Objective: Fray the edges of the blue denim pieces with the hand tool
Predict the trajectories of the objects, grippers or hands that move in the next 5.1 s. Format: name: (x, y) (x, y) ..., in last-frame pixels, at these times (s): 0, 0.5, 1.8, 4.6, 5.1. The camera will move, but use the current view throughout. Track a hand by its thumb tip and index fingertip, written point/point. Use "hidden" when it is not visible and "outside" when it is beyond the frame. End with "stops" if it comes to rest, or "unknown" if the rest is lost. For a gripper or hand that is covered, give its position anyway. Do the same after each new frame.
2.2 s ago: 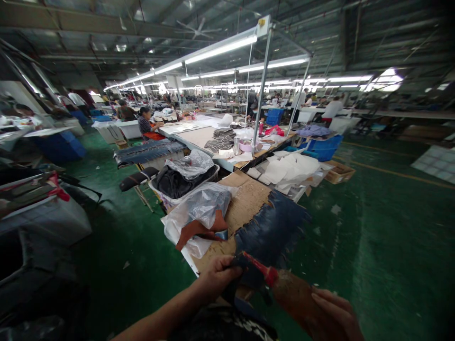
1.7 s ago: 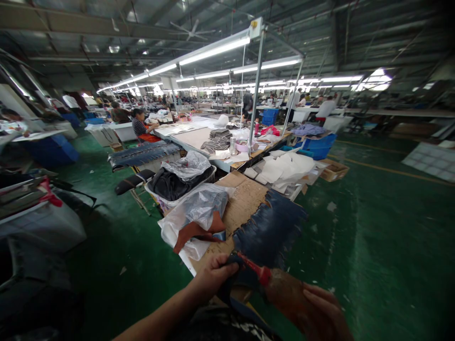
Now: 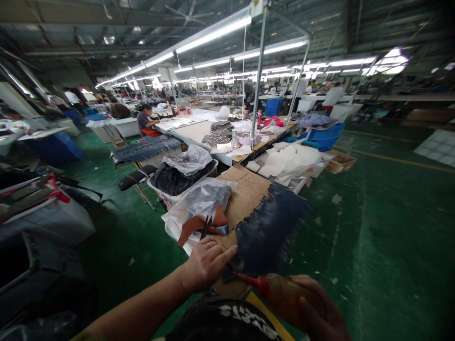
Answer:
amber squeeze bottle with red nozzle: (286, 296) (293, 294) (297, 305) hidden (284, 285)
dark blue denim piece: (229, 266) (231, 269) (239, 217) hidden hidden
left hand: (226, 257)/(237, 248) (222, 260)/(234, 250) (237, 195)/(239, 198) unknown

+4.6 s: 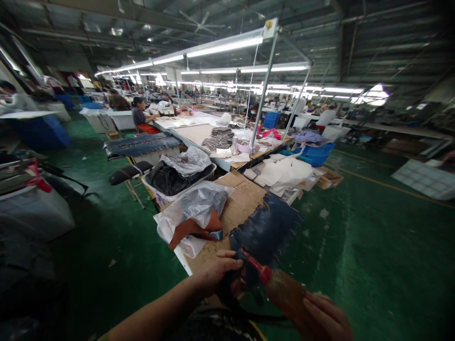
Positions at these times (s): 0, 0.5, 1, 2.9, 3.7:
amber squeeze bottle with red nozzle: hidden (286, 294) (285, 292) (282, 304) (300, 291)
dark blue denim piece: hidden (235, 280) (236, 278) (238, 268) (240, 252)

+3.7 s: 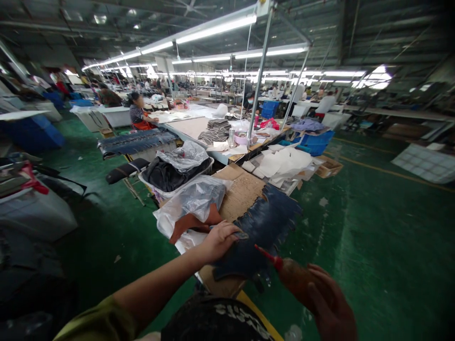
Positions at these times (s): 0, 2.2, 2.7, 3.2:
amber squeeze bottle with red nozzle: (297, 279) hidden hidden (274, 274)
dark blue denim piece: (236, 244) (229, 259) hidden hidden
blue denim piece with brown backing: (192, 222) (192, 222) (194, 221) (208, 212)
left hand: (238, 236)/(243, 238) (234, 242)/(231, 242) (221, 225)/(219, 222) (208, 204)/(209, 195)

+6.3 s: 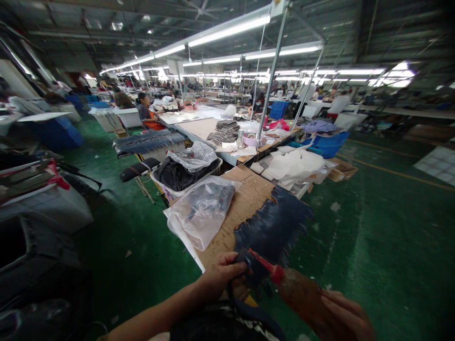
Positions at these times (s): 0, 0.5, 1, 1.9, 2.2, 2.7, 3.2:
amber squeeze bottle with red nozzle: hidden (294, 291) (298, 297) (305, 308) (304, 290) (293, 306) (309, 291)
blue denim piece with brown backing: (239, 277) (242, 277) (243, 273) (242, 264) (244, 265) (240, 265) (239, 244)
left hand: (251, 264)/(250, 272) (254, 264)/(253, 271) (255, 261)/(252, 270) (236, 260)/(246, 254) (236, 262)/(246, 256) (232, 260)/(243, 255) (234, 243)/(241, 239)

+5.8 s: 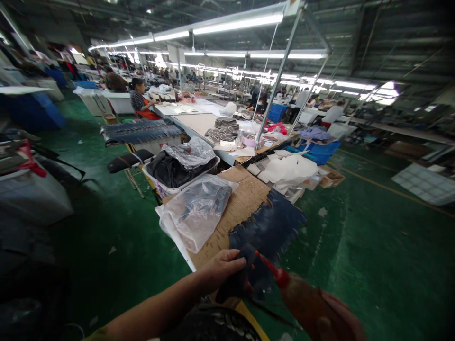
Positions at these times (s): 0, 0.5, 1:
dark blue denim piece: (240, 269) (242, 272) (250, 274)
left hand: (247, 260)/(250, 268) (249, 261)/(246, 272) (259, 266)/(255, 277)

